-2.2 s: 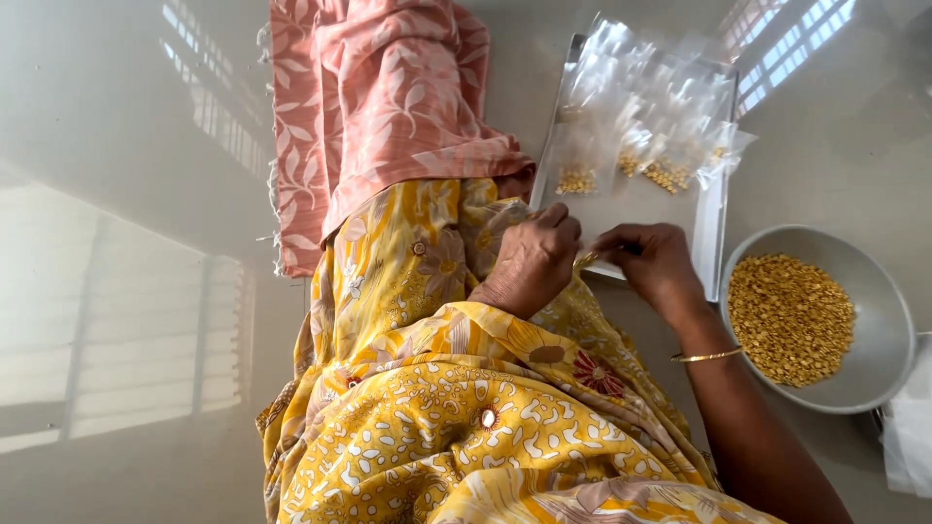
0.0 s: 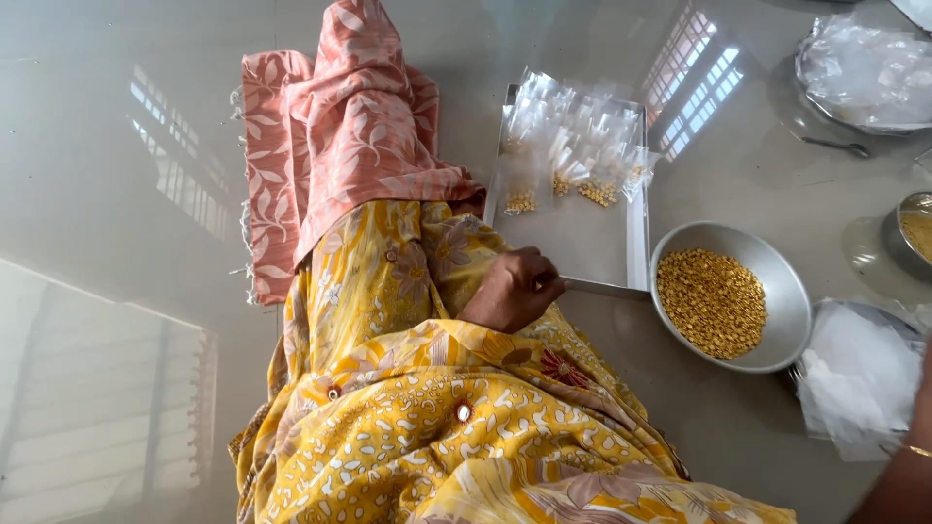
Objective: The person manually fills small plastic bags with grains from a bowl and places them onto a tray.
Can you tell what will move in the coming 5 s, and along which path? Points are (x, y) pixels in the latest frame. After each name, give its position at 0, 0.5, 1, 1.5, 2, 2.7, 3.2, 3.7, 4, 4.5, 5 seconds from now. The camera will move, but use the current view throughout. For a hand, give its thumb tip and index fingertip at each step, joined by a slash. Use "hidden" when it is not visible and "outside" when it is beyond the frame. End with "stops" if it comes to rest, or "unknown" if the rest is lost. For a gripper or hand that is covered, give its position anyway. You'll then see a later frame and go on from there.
small clear plastic bag: (559, 285) (541, 237) (548, 268) (570, 277) (594, 284) (601, 301) (601, 299) (602, 286) (598, 282) (583, 259) (612, 208)
pinch of yellow grains: hidden hidden hidden hidden (677, 305) (705, 305) (612, 292) hidden hidden hidden hidden
left hand: (569, 285)/(551, 284) (528, 246)/(533, 251) (571, 272)/(532, 216) (543, 280)/(550, 272) (571, 288)/(580, 287) (583, 300)/(588, 297) (582, 310)/(594, 297) (589, 293)/(585, 289) (578, 273)/(578, 270) (563, 260)/(568, 253) (535, 231)/(531, 212)
right hand: (889, 295)/(888, 294) (549, 239)/(552, 249) (556, 259)/(561, 267) (599, 271)/(602, 270) (678, 316)/(671, 296) (714, 288)/(704, 289) (633, 291)/(604, 287) (623, 280)/(605, 272) (609, 301)/(605, 282) (592, 268)/(587, 266) (626, 213)/(624, 211)

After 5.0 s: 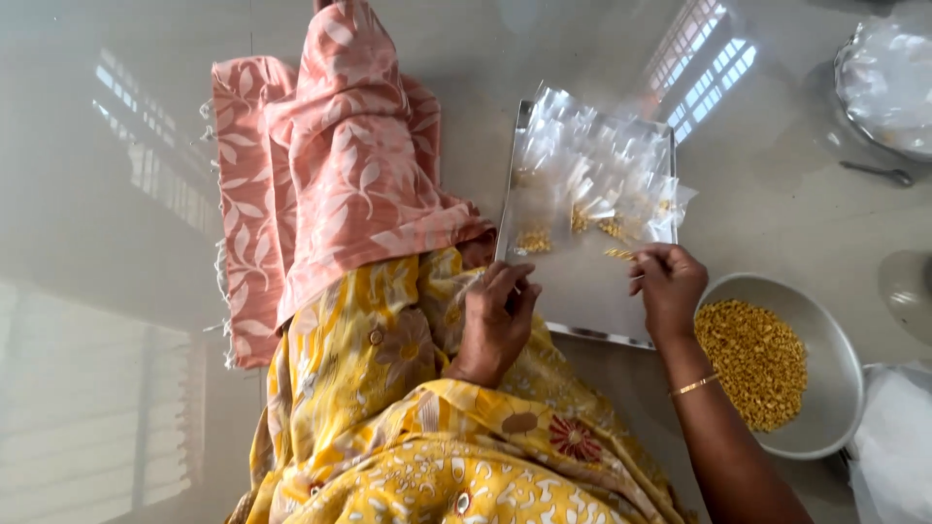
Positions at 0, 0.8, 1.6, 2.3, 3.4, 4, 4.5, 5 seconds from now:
small clear plastic bag: (626, 258) (594, 220) (592, 218) (574, 220) (541, 213) stops
small clear plastic bag: hidden hidden hidden hidden (880, 446) (874, 451) (920, 397) (649, 347)
left hand: (537, 288)/(533, 268) (550, 294)/(543, 286) (561, 286)/(555, 254) (556, 292)/(556, 257) (558, 275)/(547, 265) (553, 313)/(542, 308) (598, 342)/(596, 339) (602, 351)/(600, 358)
right hand: (640, 254)/(638, 251) (598, 227)/(608, 211) (589, 236)/(606, 216) (602, 207)/(608, 185) (874, 444)/(905, 441) (869, 454)/(898, 433) (928, 394)/outside (673, 360)/(662, 334)

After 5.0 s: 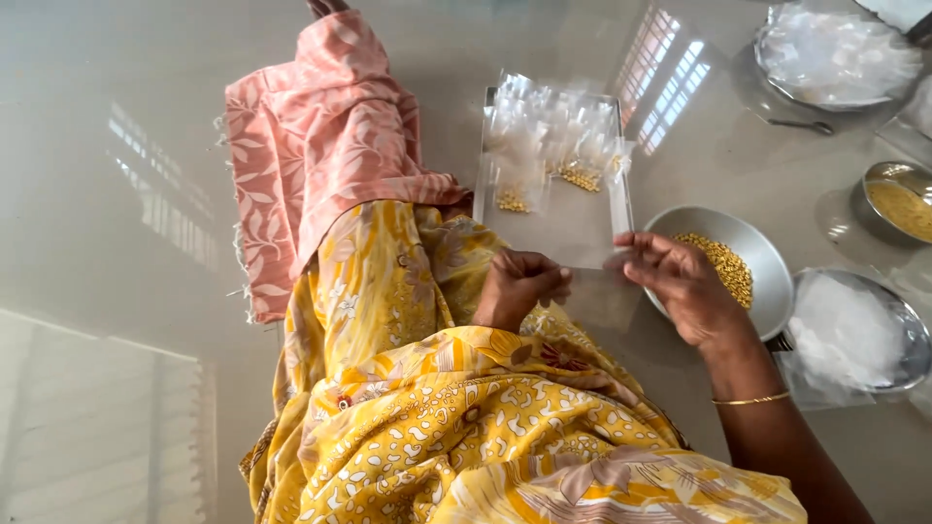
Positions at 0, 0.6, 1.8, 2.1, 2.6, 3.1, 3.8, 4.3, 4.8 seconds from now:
small clear plastic bag: (607, 263) (587, 287) (549, 270) (556, 291) (564, 292) (565, 298) (560, 301) (570, 289) (574, 297)
left hand: (570, 274)/(570, 283) (564, 246)/(554, 246) (572, 297)/(561, 306) (567, 290)/(556, 305) (549, 296)/(539, 308) (541, 302)/(551, 288) (534, 301)/(542, 294) (532, 295)/(548, 283) (542, 291)/(553, 284)
right hand: (627, 269)/(617, 252) (612, 299)/(611, 301) (556, 314)/(549, 307) (562, 309)/(552, 319) (578, 299)/(577, 309) (621, 289)/(620, 292) (683, 290)/(678, 286) (658, 313)/(662, 309) (681, 294)/(679, 290)

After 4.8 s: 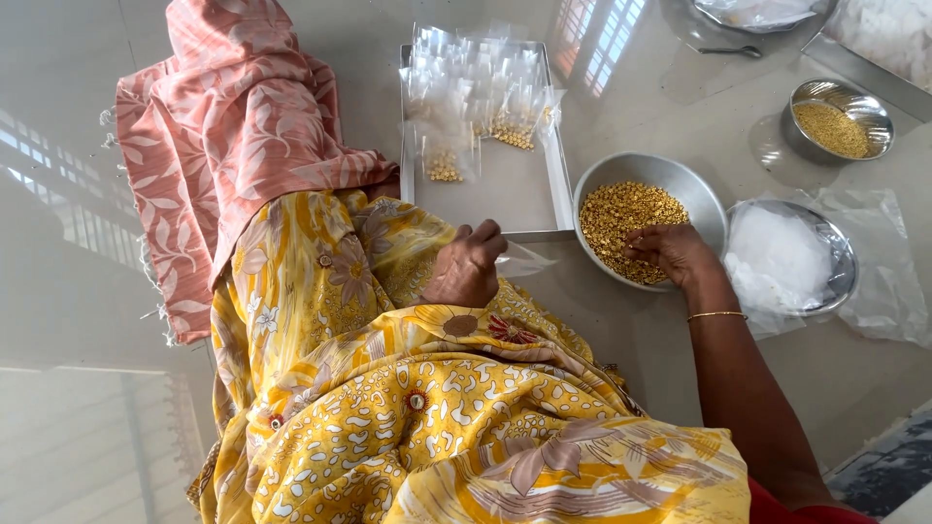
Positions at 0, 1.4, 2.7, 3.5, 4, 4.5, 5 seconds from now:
small clear plastic bag: (521, 261) (525, 246) (506, 141) hidden hidden hidden hidden
small clear plastic bag: hidden hidden hidden (782, 297) (832, 250) (531, 269) (527, 265)
left hand: (487, 259)/(499, 250) (514, 241)/(494, 243) (489, 234)/(474, 226) (466, 211)/(450, 211) (479, 218)/(473, 219) (503, 250)/(515, 230) (502, 253)/(500, 234)
right hand: (637, 238)/(635, 234) (534, 241)/(527, 230) (517, 138)/(515, 120) (776, 300)/(810, 281) (832, 239)/(830, 240) (547, 269)/(554, 275) (534, 267)/(537, 272)

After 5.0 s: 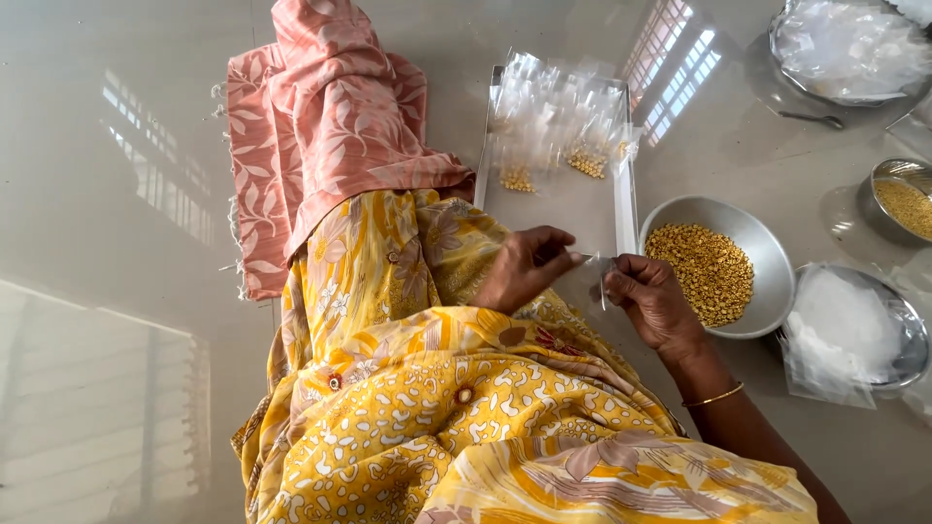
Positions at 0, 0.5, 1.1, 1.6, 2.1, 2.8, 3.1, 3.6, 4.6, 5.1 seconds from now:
small clear plastic bag: (599, 277) (583, 282) (584, 271) (581, 285) (576, 277) (585, 268) (579, 269) (576, 284) (555, 294) (578, 291)
left hand: (578, 262)/(575, 244) (575, 283)/(576, 267) (575, 281)/(571, 267) (577, 287)/(576, 273) (565, 266)/(557, 243) (568, 268)/(556, 235) (564, 266)/(553, 232) (549, 253)/(556, 273) (552, 288)/(555, 287) (574, 290)/(560, 286)
right hand: (605, 280)/(607, 285) (587, 274)/(585, 284) (587, 274)/(584, 292) (585, 277)/(576, 288) (592, 275)/(595, 263) (603, 273)/(598, 283) (592, 276)/(584, 288) (587, 293)/(581, 297) (679, 284)/(673, 279) (686, 271)/(673, 267)

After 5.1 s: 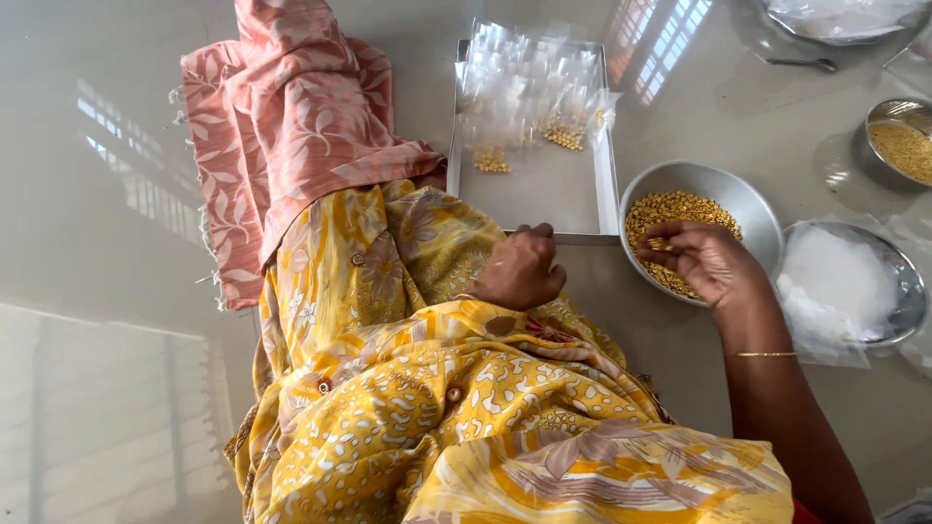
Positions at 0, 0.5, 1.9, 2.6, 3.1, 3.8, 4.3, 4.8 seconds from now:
small clear plastic bag: (561, 265) (559, 264) (556, 243) (570, 199) (653, 140) (639, 99) (623, 75) (607, 89)
pinch of yellow grains: (657, 245) (571, 255) hidden hidden hidden hidden hidden hidden
left hand: (557, 264)/(542, 261) (553, 273)/(549, 263) (545, 245)/(547, 241) (543, 216)/(544, 202) (597, 229)/(581, 208) (607, 214)/(598, 171) (609, 206)/(599, 168) (607, 204)/(598, 169)
right hand: (673, 235)/(659, 231) (587, 254)/(566, 244) (566, 255)/(557, 254) (587, 197)/(580, 195) (665, 139)/(664, 137) (649, 106)/(652, 108) (639, 68)/(640, 58) (613, 92)/(604, 82)

